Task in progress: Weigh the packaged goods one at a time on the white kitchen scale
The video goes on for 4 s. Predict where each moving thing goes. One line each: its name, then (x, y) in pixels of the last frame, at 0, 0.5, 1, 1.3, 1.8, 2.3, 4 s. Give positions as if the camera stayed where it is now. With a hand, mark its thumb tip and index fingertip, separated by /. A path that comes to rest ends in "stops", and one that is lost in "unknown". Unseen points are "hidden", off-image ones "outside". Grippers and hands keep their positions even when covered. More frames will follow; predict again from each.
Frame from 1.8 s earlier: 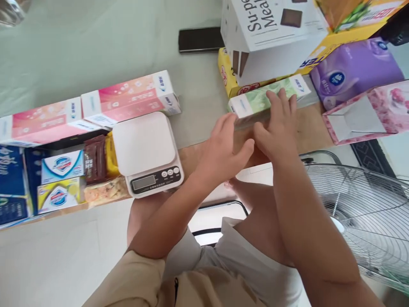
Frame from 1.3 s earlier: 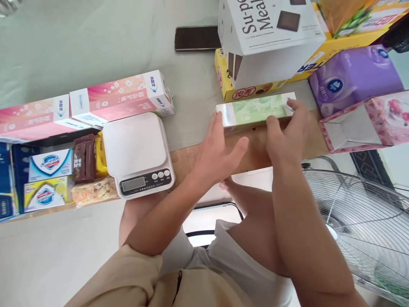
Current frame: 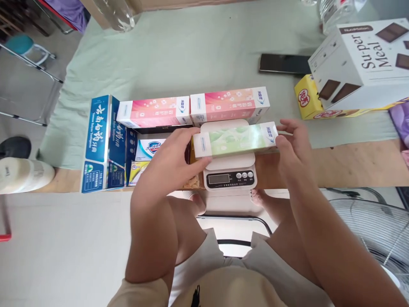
light green toothpaste box: (235, 140) (236, 140) (205, 150) (154, 110) (144, 104) stops
white Su-per Meal box: (364, 61) (364, 61) (364, 61) (364, 61) (364, 61) (364, 61) (356, 59)
left hand: (206, 156)/(201, 132) (196, 159)/(205, 129) (151, 158)/(162, 134) (92, 146)/(86, 128) (95, 148)/(88, 122) (21, 142)/outside outside
right hand: (276, 137)/(278, 122) (259, 156)/(275, 123) (226, 166)/(234, 137) (177, 126)/(194, 90) (170, 119)/(169, 88) (229, 127)/(232, 107) outside/(380, 88)

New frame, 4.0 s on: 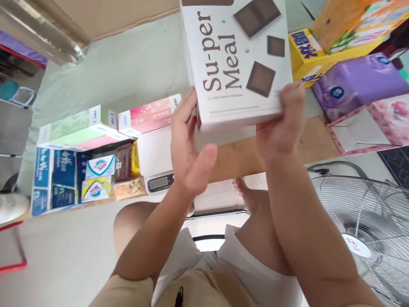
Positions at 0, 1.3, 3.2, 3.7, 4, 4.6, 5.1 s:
white Su-per Meal box: (236, 60) (154, 162) (171, 83) (131, 38) (139, 60) (150, 90) (143, 86)
left hand: (229, 153)/(215, 94) (95, 213)/(100, 174) (48, 171)/(85, 130) (77, 156)/(110, 139) (83, 149)/(120, 135) (100, 142)/(134, 133) (129, 141)/(164, 143)

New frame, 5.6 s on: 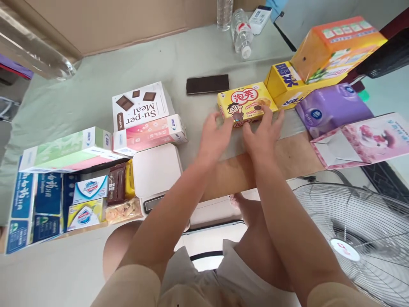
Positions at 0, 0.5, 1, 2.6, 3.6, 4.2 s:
yellow cream puff box: (247, 103) (240, 111) (149, 177) (93, 165) (90, 111) (79, 117)
left hand: (228, 118)/(224, 115) (227, 122)/(227, 115) (105, 202)/(116, 187) unknown
right hand: (244, 128)/(260, 108) (255, 113)/(256, 115) (187, 186)/(193, 172) (158, 173)/(171, 136) (156, 126)/(157, 104) (166, 126)/(167, 106)

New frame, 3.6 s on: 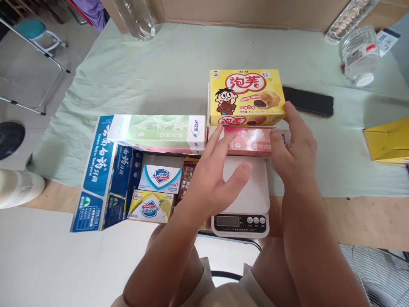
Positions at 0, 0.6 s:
yellow cream puff box: (247, 96) (262, 104)
left hand: (251, 164)/(239, 133) (272, 178)/(256, 145)
right hand: (272, 131)/(280, 106) (304, 140)/(313, 117)

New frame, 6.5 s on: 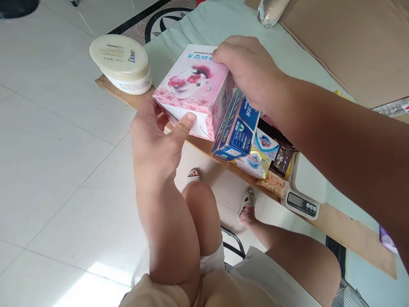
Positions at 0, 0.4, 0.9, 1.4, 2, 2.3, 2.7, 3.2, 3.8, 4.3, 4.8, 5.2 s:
pink floral box: (194, 88) (207, 107) (209, 108) (220, 99) stops
purple tissue pack: (388, 239) (388, 239) (388, 239) (388, 239) (388, 239) (388, 239) outside (405, 229) (388, 240) (407, 234) (344, 187) (333, 179)
left hand: (209, 114)/(182, 93) (199, 110)/(198, 112) (199, 113)/(197, 114) (292, 110)/(262, 117) (387, 246)/(397, 259) outside outside outside (395, 257)/(396, 239) (406, 262)/(400, 226) (341, 209)/(345, 186) (331, 195)/(322, 171)

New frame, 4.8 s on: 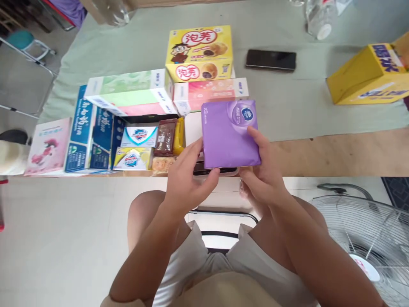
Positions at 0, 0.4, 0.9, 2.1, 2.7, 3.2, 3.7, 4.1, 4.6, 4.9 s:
purple tissue pack: (230, 134) (216, 132) (212, 126) (8, 142) (4, 147) (4, 147) hidden hidden hidden hidden
left hand: (214, 167)/(211, 139) (194, 160)/(186, 138) (193, 156)/(186, 128) unknown
right hand: (236, 167)/(247, 133) (227, 159)/(240, 126) (222, 161)/(228, 128) (0, 169)/(25, 146) (35, 180)/(47, 164) (227, 154)/(227, 161) (399, 111)/(361, 121) (397, 123)/(386, 121) (398, 124)/(388, 122) (396, 121)/(385, 119)

